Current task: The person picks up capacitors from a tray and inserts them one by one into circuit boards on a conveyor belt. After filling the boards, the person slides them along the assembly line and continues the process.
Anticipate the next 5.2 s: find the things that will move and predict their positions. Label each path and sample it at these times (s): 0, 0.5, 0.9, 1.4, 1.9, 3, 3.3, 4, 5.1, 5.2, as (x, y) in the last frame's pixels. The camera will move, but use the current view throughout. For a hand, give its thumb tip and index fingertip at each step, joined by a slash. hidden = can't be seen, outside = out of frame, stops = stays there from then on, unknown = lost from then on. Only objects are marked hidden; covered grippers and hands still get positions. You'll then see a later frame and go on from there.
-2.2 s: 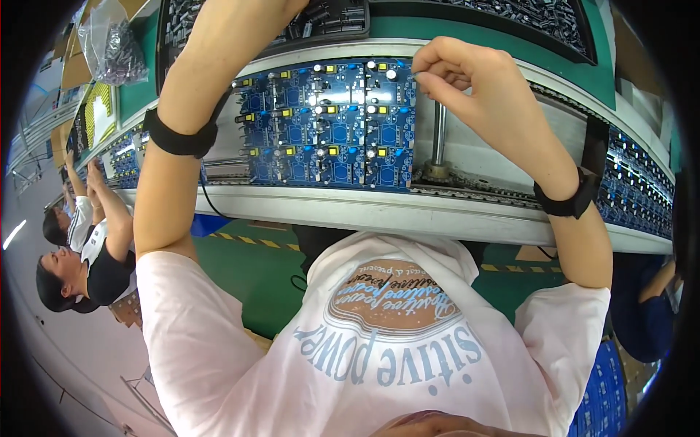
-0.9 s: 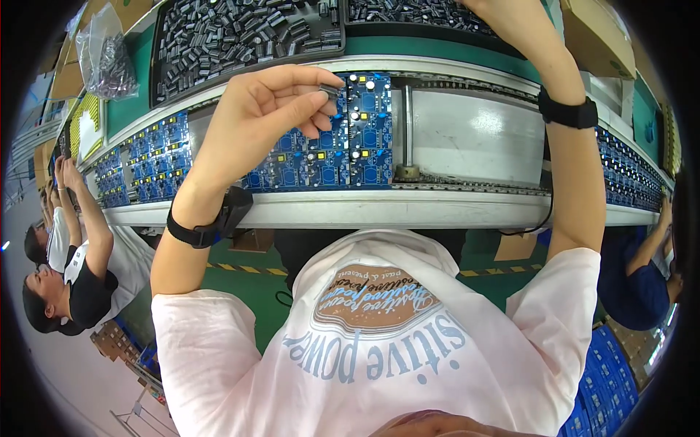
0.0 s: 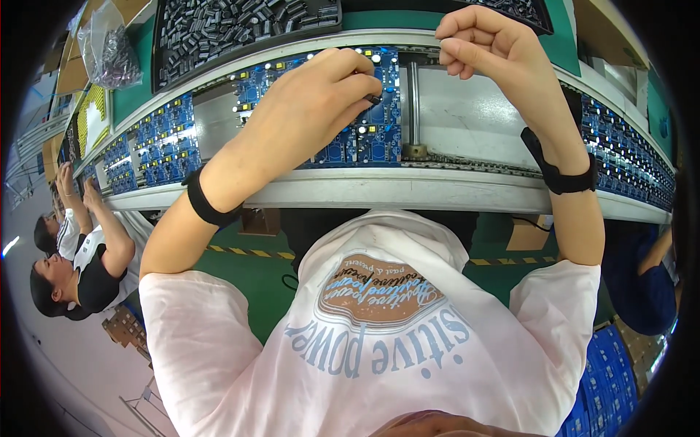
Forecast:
large black capacitor: (373, 99) (382, 97) (389, 96) stops
large black capacitor: hidden hidden hidden hidden (335, 67) (381, 136) (395, 133) hidden (428, 138) (428, 138)
small black capacitor: (441, 42) (437, 47) (426, 74) (410, 98) (409, 97) hidden hidden hidden hidden hidden
small black capacitor: hidden hidden hidden hidden hidden hidden (461, 31) (453, 82) (422, 131) (424, 131)
left hand: (366, 103)/(376, 87) (364, 109)/(383, 93) (301, 6)/outside (304, 3)/outside (330, 70)/(355, 62) (379, 142)/(388, 127) (379, 138)/(390, 122) (366, 110)/(379, 92) (315, 50)/(337, 41) (317, 53)/(338, 43)
right hand: (442, 39)/(436, 35) (449, 48)/(431, 42) (434, 71)/(422, 66) (418, 102)/(414, 91) (416, 102)/(414, 88) outside (470, 32)/(469, 30) (462, 81)/(450, 74) (433, 139)/(426, 127) (433, 138)/(427, 125)

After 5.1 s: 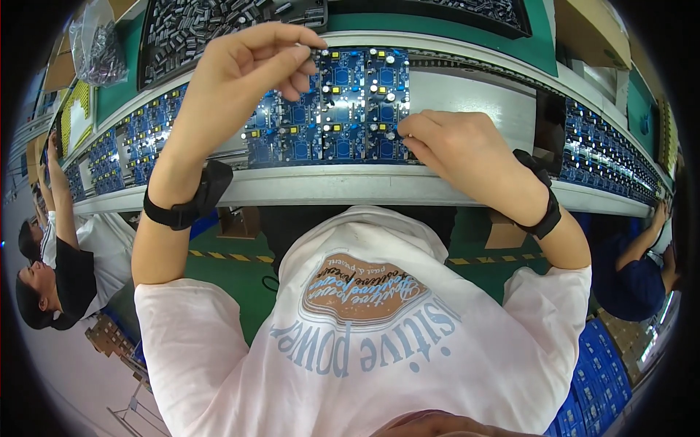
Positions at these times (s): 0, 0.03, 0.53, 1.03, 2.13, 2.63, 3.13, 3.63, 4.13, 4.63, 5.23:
large black capacitor: (312, 51) (314, 54) (316, 58) (338, 62) (362, 59) stops
large black capacitor: hidden hidden hidden hidden hidden hidden (315, 44) (331, 73) (363, 99) (370, 97) (379, 94)
small black capacitor: hidden hidden hidden (434, 2) (414, 30) (382, 62) (383, 58) hidden hidden hidden hidden
small black capacitor: hidden hidden hidden hidden hidden hidden hidden hidden (437, 2) (439, 29) (411, 57)
left hand: (299, 53)/(321, 44) (300, 57)/(322, 47) (303, 59)/(330, 51) (330, 69)/(344, 52) outside (301, 8)/(308, 5) (291, 36)/(314, 35) (319, 82)/(332, 59) (354, 106)/(365, 90) (346, 105)/(364, 90) (251, 5)/outside
right hand: (413, 143)/(407, 131) (413, 142)/(407, 129) outside (495, 21)/(494, 15) (427, 28)/(423, 30) (389, 61)/(388, 53) (389, 60)/(389, 47) outside (445, 3)/(440, 3) (446, 28)/(431, 26) (419, 58)/(413, 49)

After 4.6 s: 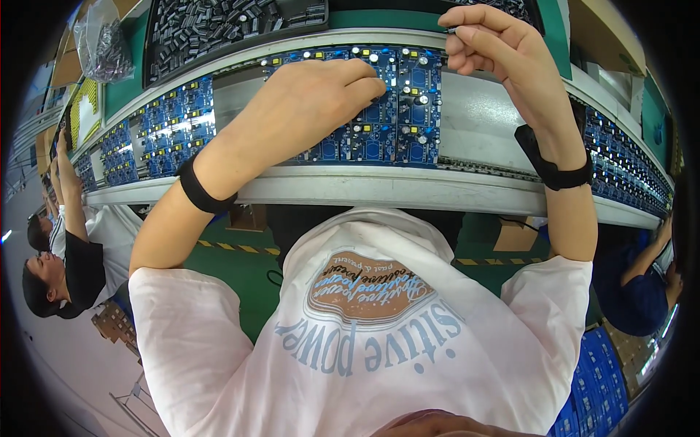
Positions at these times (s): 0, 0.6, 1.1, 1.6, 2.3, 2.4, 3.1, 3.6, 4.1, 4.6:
large black capacitor: hidden hidden hidden (329, 69) (348, 95) (355, 99) (392, 135) (395, 133) (398, 132) (402, 130)
small black capacitor: (451, 29) (422, 58) (404, 93) hidden hidden hidden hidden hidden hidden hidden
small black capacitor: hidden hidden hidden hidden hidden hidden hidden (457, 16) (444, 50) (439, 92)
left hand: (356, 104)/(374, 90) (260, 2)/outside (273, 9)/outside (329, 75)/(343, 63) (341, 100)/(358, 86) (345, 101)/(359, 87) (374, 138)/(389, 126) (370, 139)/(389, 125) (377, 133)/(394, 119) (291, 1)/outside
right hand: (458, 29)/(443, 27) (430, 59)/(424, 50) (411, 91)/(411, 81) (408, 93)/(414, 87) outside outside outside (469, 13)/(443, 12) (458, 46)/(437, 48) (451, 93)/(440, 84)

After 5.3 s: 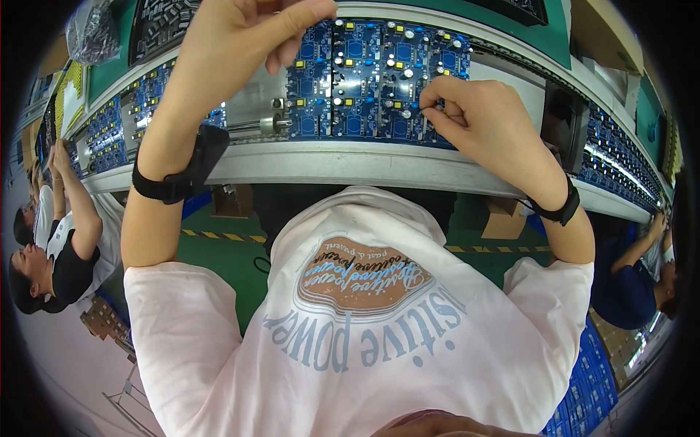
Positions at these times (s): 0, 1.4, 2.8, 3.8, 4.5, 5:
large black capacitor: hidden (359, 36) (388, 36) stops
large black capacitor: hidden hidden hidden (334, 37) (370, 78) (378, 76)
left hand: (303, 26)/(305, 30) (358, 42)/(363, 28) outside (325, 44)/(351, 30) (368, 82)/(375, 65) (373, 82)/(386, 66)
right hand: (429, 111)/(431, 102) outside (410, 34)/(407, 26) outside outside outside

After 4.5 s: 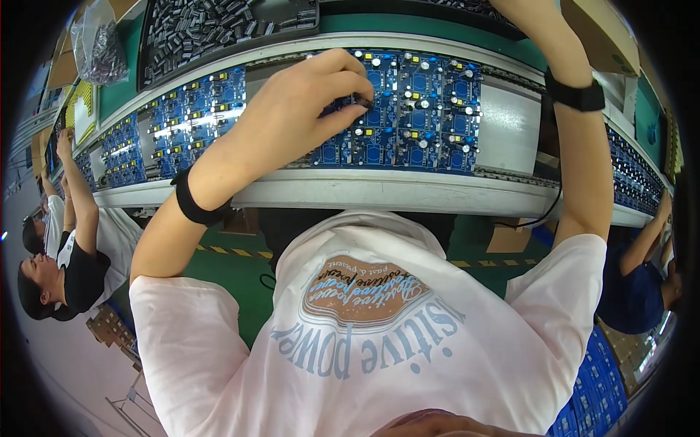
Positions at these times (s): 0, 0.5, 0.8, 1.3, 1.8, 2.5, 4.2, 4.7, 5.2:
large black capacitor: (362, 103) (372, 99) (374, 100) (381, 99) (397, 97) (418, 95) stops
small black capacitor: hidden hidden hidden hidden (439, 20) (408, 91) hidden hidden hidden
left hand: (360, 107)/(366, 90) (365, 106)/(377, 90) (368, 108)/(377, 91) (372, 105)/(383, 90) (370, 111)/(383, 97) outside (362, 107)/(372, 94) (369, 137)/(390, 121) (372, 145)/(398, 126)
right hand: outside (465, 6)/outside (441, 59)/(440, 51) (448, 51)/(446, 38) (450, 20)/(435, 19) (418, 87)/(413, 77) outside (528, 73)/(520, 60) (474, 59)/(456, 50)

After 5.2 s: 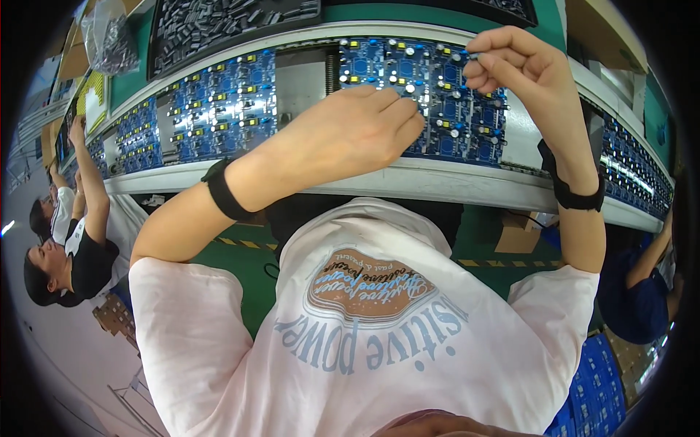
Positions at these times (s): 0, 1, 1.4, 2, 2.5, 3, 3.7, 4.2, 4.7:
large black capacitor: hidden hidden (344, 45) (345, 54) (358, 53) (375, 51) hidden hidden (398, 51)
small black capacitor: (474, 56) (437, 125) (438, 129) hidden hidden hidden hidden hidden hidden
small black capacitor: hidden hidden hidden hidden hidden (478, 3) (466, 10) (452, 19) (417, 47)
left hand: (382, 141)/(409, 122) (287, 5)/outside (323, 44)/(350, 32) (337, 60)/(358, 47) (352, 59)/(361, 45) (368, 57)/(377, 42) (369, 57)/(391, 43) (374, 58)/(385, 44) outside
right hand: (487, 58)/(469, 48) (444, 126)/(445, 117) (450, 133)/(449, 127) outside outside (487, 2)/outside (478, 8)/(465, 5) (465, 18)/(458, 14) (425, 47)/(423, 38)

